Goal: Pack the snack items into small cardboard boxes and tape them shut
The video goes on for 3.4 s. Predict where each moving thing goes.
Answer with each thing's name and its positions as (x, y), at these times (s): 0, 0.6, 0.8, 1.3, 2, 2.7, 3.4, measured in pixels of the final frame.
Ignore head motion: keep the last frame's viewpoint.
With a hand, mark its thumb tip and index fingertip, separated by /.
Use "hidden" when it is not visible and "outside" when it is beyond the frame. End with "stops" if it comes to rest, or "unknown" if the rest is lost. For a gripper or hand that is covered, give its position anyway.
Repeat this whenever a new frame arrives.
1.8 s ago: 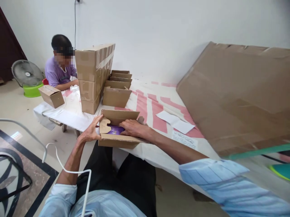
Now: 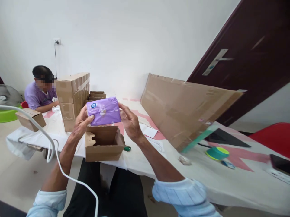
small open cardboard box: (104, 144) (104, 144) (104, 144) (104, 144) (104, 144) (107, 139) (106, 122)
purple packet: (104, 112) (101, 116) (101, 115) (103, 98) (103, 105) (96, 120) (100, 116)
left hand: (94, 115)/(93, 103) (95, 116)/(95, 108) (96, 114)/(96, 109) (96, 100)/(95, 89) (98, 110)/(93, 94) (93, 123)/(91, 115) (94, 123)/(92, 120)
right hand: (119, 110)/(114, 103) (108, 116)/(106, 109) (106, 115)/(104, 110) (108, 107)/(113, 88) (110, 117)/(115, 99) (116, 131)/(116, 131) (116, 119)/(117, 120)

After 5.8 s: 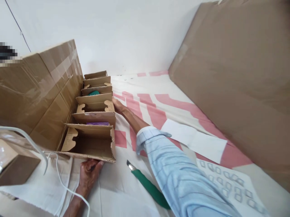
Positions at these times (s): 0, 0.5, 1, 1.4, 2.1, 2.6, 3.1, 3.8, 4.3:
small open cardboard box: (90, 142) (94, 134) (90, 129) stops
green utility knife: (149, 185) (149, 185) (149, 185) (138, 172) (167, 182) (170, 187) (171, 191) (189, 216) hidden
small taped cardboard box: (16, 164) (16, 164) (16, 164) (16, 164) (58, 181) outside outside outside outside
left hand: (102, 162)/(101, 170) (107, 145)/(106, 154) (109, 144)/(108, 134) (94, 198)/(90, 171) (76, 193)/(83, 160) outside/(88, 176) outside/(76, 170) outside/(85, 201) outside
right hand: (106, 92)/(104, 101) (118, 96)/(115, 99) (134, 162)/(133, 152) (142, 181)/(144, 174) (172, 191)/(174, 188) (174, 196)/(177, 191) (175, 200)/(177, 191) (182, 211)/(178, 197) (180, 212)/(182, 208)

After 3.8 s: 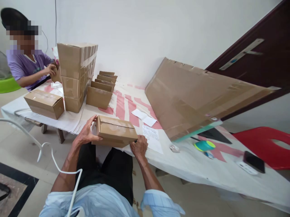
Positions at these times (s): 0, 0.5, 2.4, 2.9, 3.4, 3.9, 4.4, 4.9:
green utility knife: (135, 140) hidden (131, 116) (109, 118) (107, 118) (111, 117) (147, 112) (138, 134)
small taped cardboard box: (115, 131) (119, 131) (109, 131) (109, 132) (108, 132) (109, 131) (106, 128) (107, 126)
left hand: (102, 139)/(97, 115) (111, 143)/(102, 118) (96, 138)/(94, 121) (96, 139)/(94, 121) (97, 139)/(95, 122) (96, 136)/(94, 120) (93, 134)/(91, 114) (92, 132)/(90, 109)
right hand: (133, 139)/(133, 136) (133, 140)/(134, 139) (134, 119)/(131, 119) (111, 119)/(110, 121) (108, 119)/(108, 121) (108, 118)/(112, 120) (144, 115)/(141, 115) (130, 118)/(124, 118)

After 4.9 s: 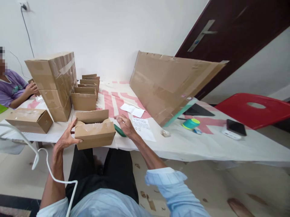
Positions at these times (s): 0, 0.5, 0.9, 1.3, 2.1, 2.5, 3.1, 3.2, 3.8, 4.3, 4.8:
colorful printed snack packet: hidden (94, 132) (94, 132) (94, 132) (95, 134) (93, 133) (98, 119) (98, 116) (90, 95) (92, 106) (94, 98)
left hand: (83, 140)/(77, 118) (84, 138)/(78, 119) (83, 139)/(77, 120) (84, 141)/(78, 120) (85, 143)/(79, 122) (85, 144)/(79, 122) (82, 138)/(78, 118) (78, 133)/(76, 116) (82, 101)/(79, 96) (87, 113)/(85, 108) (85, 104)/(82, 101)
right hand: (116, 118)/(112, 119) (107, 142)/(106, 146) (101, 133)/(100, 136) (104, 129)/(105, 129) (105, 135)/(104, 133) (102, 129)/(104, 132) (108, 109)/(112, 113) (108, 105)/(114, 110) (104, 96)/(101, 95) (100, 104)/(103, 108) (104, 97)/(104, 102)

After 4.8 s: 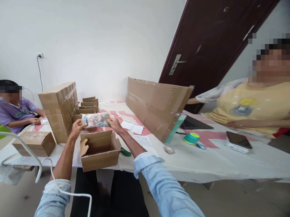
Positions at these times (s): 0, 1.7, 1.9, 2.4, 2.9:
small taped cardboard box: (100, 151) (100, 151) (100, 151) (103, 152) (92, 131)
colorful printed snack packet: (96, 120) (88, 127) (89, 126) (90, 124) hidden
left hand: (88, 125)/(85, 122) (92, 137)/(91, 133) (91, 136)/(91, 132) (92, 132)/(93, 128) (76, 142)/(77, 143)
right hand: (104, 118)/(105, 122) (93, 125)/(95, 128) (97, 125)/(98, 128) (108, 135)/(106, 135) (100, 120)/(104, 123)

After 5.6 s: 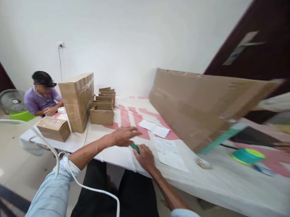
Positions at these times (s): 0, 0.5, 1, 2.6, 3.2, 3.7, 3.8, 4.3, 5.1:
green utility knife: (135, 148) (134, 147) (135, 147) hidden (138, 159) stops
small taped cardboard box: (53, 129) (56, 129) (63, 133) (118, 146) (119, 146) (122, 149) (122, 149) (123, 145) (107, 139)
small scrap of tape: hidden hidden hidden (100, 144) (106, 142) (108, 141) (108, 141) (108, 131) (186, 157)
left hand: (132, 142)/(141, 135) (62, 121)/(55, 115) (59, 125)/(52, 124) (104, 161)/(97, 135) (114, 160)/(105, 135) (116, 161)/(108, 134) (116, 161)/(108, 134) (115, 161)/(107, 135) (102, 150)/(96, 132)
right hand: (136, 149)/(135, 149) (136, 150)/(136, 149) (136, 150)/(137, 149) (136, 142)/(133, 143) (110, 135)/(108, 136) (107, 140)/(109, 142) (107, 141)/(109, 143) (108, 130)/(108, 134) (184, 158)/(183, 159)

